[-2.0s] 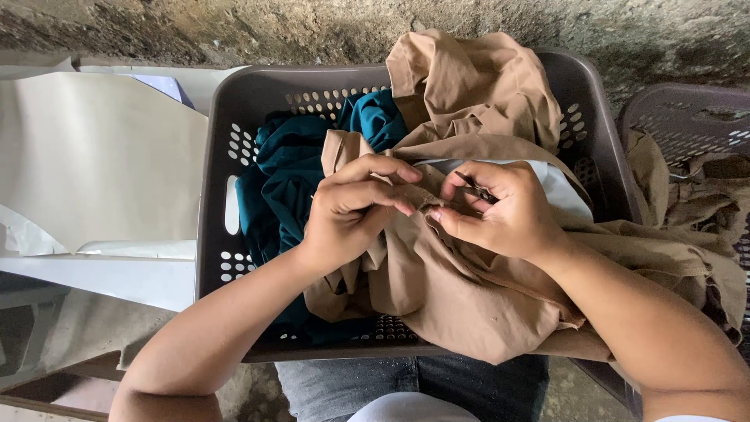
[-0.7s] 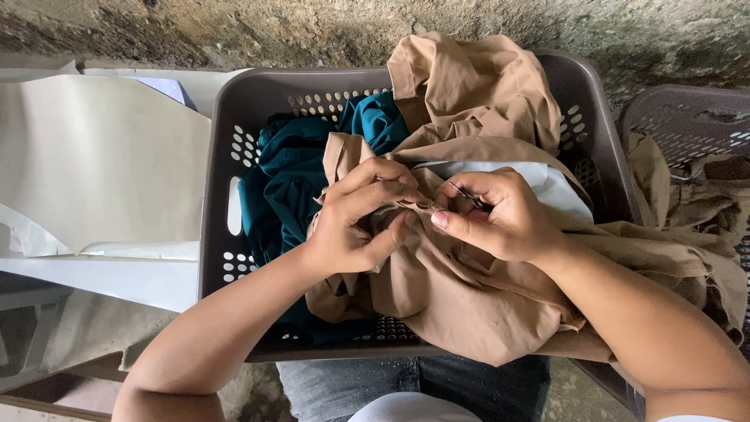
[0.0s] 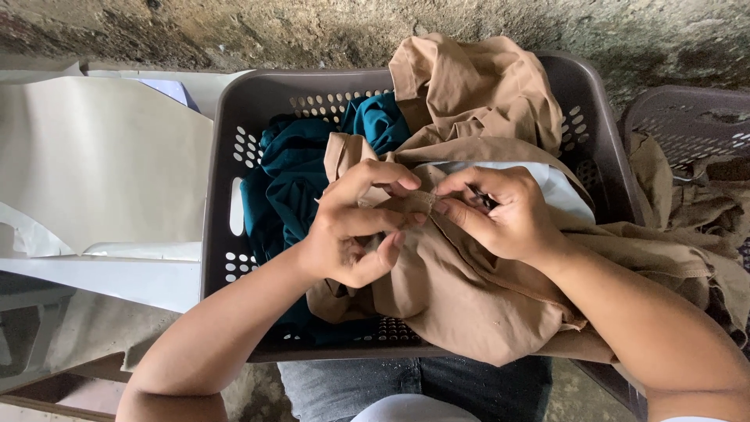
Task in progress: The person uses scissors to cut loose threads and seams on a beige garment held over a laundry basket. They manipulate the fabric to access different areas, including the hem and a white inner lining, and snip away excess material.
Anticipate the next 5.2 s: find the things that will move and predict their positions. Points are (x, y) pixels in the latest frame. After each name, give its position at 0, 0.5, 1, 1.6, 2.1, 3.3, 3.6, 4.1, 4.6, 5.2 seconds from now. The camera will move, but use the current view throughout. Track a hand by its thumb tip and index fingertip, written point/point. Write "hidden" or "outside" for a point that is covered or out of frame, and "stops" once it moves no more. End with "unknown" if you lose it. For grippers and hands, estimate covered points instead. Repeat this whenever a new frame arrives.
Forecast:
beige garment with white lining: (480, 258) (479, 259) (478, 258) (452, 248) (450, 251) (454, 256) (460, 244) (468, 261) (468, 265) (459, 247)
black thread snips: (482, 199) (492, 202) (474, 207) (474, 218) (431, 214) (427, 211) (485, 189) (463, 206) (460, 225) (473, 191)
left hand: (408, 234)/(419, 233) (423, 221)/(419, 199) (419, 236)/(434, 234) (412, 225)/(428, 234) (412, 222)/(424, 233) (423, 227)/(422, 219) (422, 227)/(421, 209) (413, 242)/(416, 214) (417, 234)/(413, 211) (429, 228)/(426, 207)
right hand: (437, 202)/(438, 193) (442, 206)/(440, 198) (437, 228)/(435, 230) (457, 234)/(444, 196) (439, 211)/(429, 200) (430, 209)/(431, 202) (463, 191)/(454, 180) (416, 230)/(428, 216) (420, 220)/(414, 209) (459, 202)/(441, 179)

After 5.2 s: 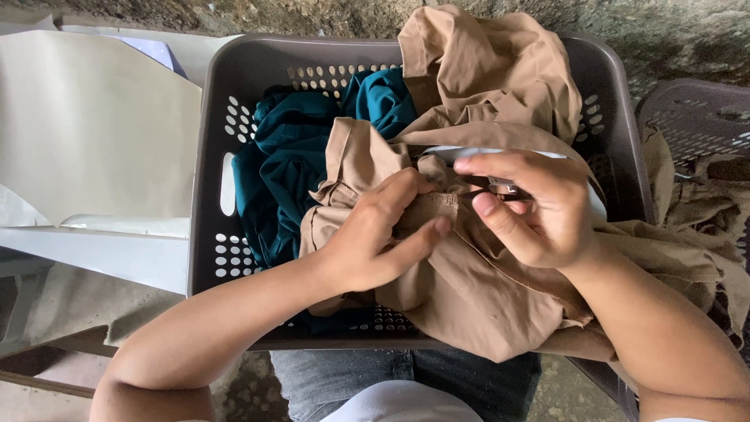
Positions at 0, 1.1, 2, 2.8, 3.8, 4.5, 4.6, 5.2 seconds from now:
beige garment with white lining: (475, 246) (470, 251) (479, 233) (491, 235) (518, 229) (542, 234) (538, 229) (525, 235)
black thread snips: (495, 186) (444, 204) (512, 169) (552, 142) (681, 379) (659, 379) (665, 409) outside
left hand: (444, 224)/(440, 200) (437, 213)/(429, 185) (408, 164)/(425, 158) (387, 127)/(393, 150) (353, 82)/(327, 105) (462, 294)/(471, 274) (448, 298)/(445, 268) (489, 388)/(485, 407)
right hand: (480, 198)/(460, 171) (446, 211)/(450, 193) (468, 177)/(473, 182) (507, 129)/(542, 167) (612, 317)/(661, 386) (609, 298)/(637, 361) (598, 316)/(637, 379) (542, 390)/(553, 411)

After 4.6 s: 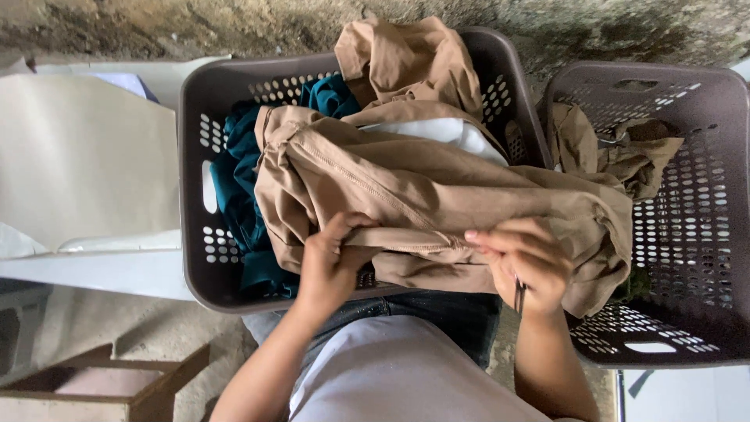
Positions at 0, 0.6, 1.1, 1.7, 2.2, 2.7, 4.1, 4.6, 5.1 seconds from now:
beige garment with white lining: (434, 188) (428, 196) (420, 208) (413, 211) (412, 205) stops
black thread snips: (519, 294) (466, 360) (447, 382) (460, 354) (446, 315) (458, 362) (424, 312) stops
left hand: (381, 247)/(375, 225) (406, 299)/(412, 319) (384, 283)/(373, 310) (393, 299)/(396, 310) (378, 291)/(381, 313) (380, 301)/(391, 318) (396, 320)/(398, 309) stops
right hand: (476, 241)/(506, 280) (441, 295)/(451, 309) (419, 316)/(425, 330) (402, 306)/(440, 327) (416, 294)/(437, 307) (398, 315)/(438, 338) (422, 317)/(425, 289) stops

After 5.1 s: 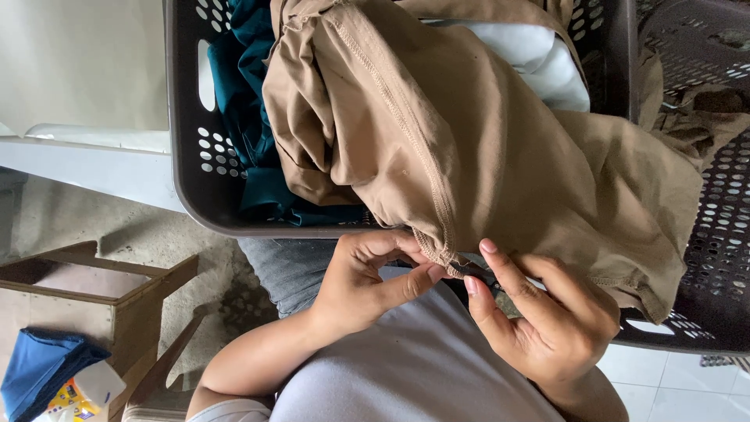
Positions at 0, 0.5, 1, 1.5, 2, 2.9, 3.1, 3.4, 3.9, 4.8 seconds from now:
black thread snips: (475, 271) (475, 271) (485, 272) (478, 283) (476, 271) (476, 278) (467, 278) (460, 273) (476, 299) (436, 258)
left hand: (440, 275)/(442, 263) (443, 275)/(439, 269) (441, 276)/(441, 273) (441, 274)/(442, 273) (444, 285)/(452, 281) (463, 327)/(465, 323) (458, 325)/(462, 322) (460, 329)/(466, 322) (428, 258)/(428, 244) (412, 270)/(394, 283)
right hand: (473, 276)/(486, 244) (469, 275)/(484, 245) (478, 270)/(489, 245) (477, 290)/(486, 252) (478, 282)/(482, 251) (477, 283)/(483, 255) (471, 280)/(474, 257) (467, 277)/(473, 255) (461, 273)/(467, 258) (450, 228)/(426, 229)

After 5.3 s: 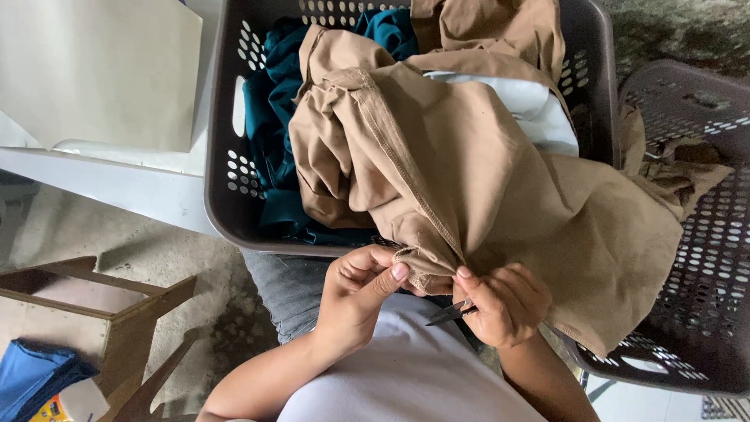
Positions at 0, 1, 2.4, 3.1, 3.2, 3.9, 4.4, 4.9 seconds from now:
beige garment with white lining: (475, 170) (481, 174) (475, 175) (482, 175) (480, 173) (499, 177) (472, 146) (486, 113)
black thread snips: (451, 312) (452, 323) (466, 330) (475, 331) (491, 331) (506, 331) (624, 302) (701, 227)
dark brown laundry basket: (412, 115) (412, 115) (412, 115) (412, 115) (412, 115) (412, 115) (412, 115) (412, 86)
left hand: (404, 270)/(410, 273) (421, 284)/(430, 291) (409, 255)/(417, 260) (385, 237)/(387, 247) (372, 234)/(382, 244) (435, 266)/(435, 256) (217, 105)/(223, 113) (402, 209)/(352, 164)
right hand: (458, 280)/(464, 273) (458, 279)/(445, 286) (468, 285)/(457, 287) (462, 303)/(472, 293) (438, 337)/(490, 306) (472, 279)/(496, 318) (612, 263)/(623, 295) (684, 241)/(689, 212)

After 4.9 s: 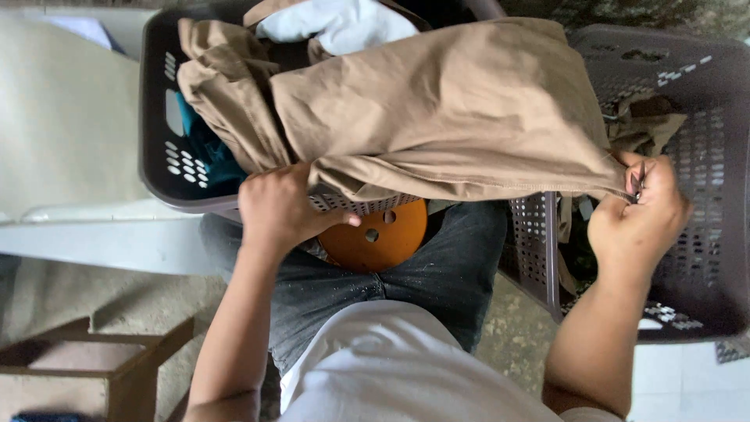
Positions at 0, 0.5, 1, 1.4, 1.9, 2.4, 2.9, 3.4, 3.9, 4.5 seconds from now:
beige garment with white lining: (422, 117) (389, 186) (392, 223) (392, 225) (387, 217) (382, 214) (390, 214) (389, 210) (385, 202) (401, 210)
black thread snips: (636, 188) (572, 138) (553, 193) (554, 200) (553, 194) (553, 192) (548, 193) (552, 191) (545, 198) (565, 176)
dark brown laundry basket: (346, 105) (349, 130) (359, 160) (359, 162) (363, 156) (362, 160) (363, 155) (358, 150) (359, 139) (371, 146)
left hand: (362, 221)/(306, 188) (344, 263)/(330, 273) (339, 292)/(326, 300) (334, 293)/(325, 304) (357, 296)/(320, 286) (349, 294)/(317, 250) (334, 272)/(326, 258) (329, 269)/(325, 258) (316, 251)/(321, 240) (343, 275)/(348, 267)
right hand: (626, 203)/(624, 176) (535, 162)/(580, 124) (553, 222)/(570, 202) (553, 229)/(571, 209) (565, 218)/(568, 205) (573, 209)/(573, 198) (566, 212)/(575, 195) (571, 210)/(569, 201) (559, 220)/(563, 203) (577, 192)/(578, 182)

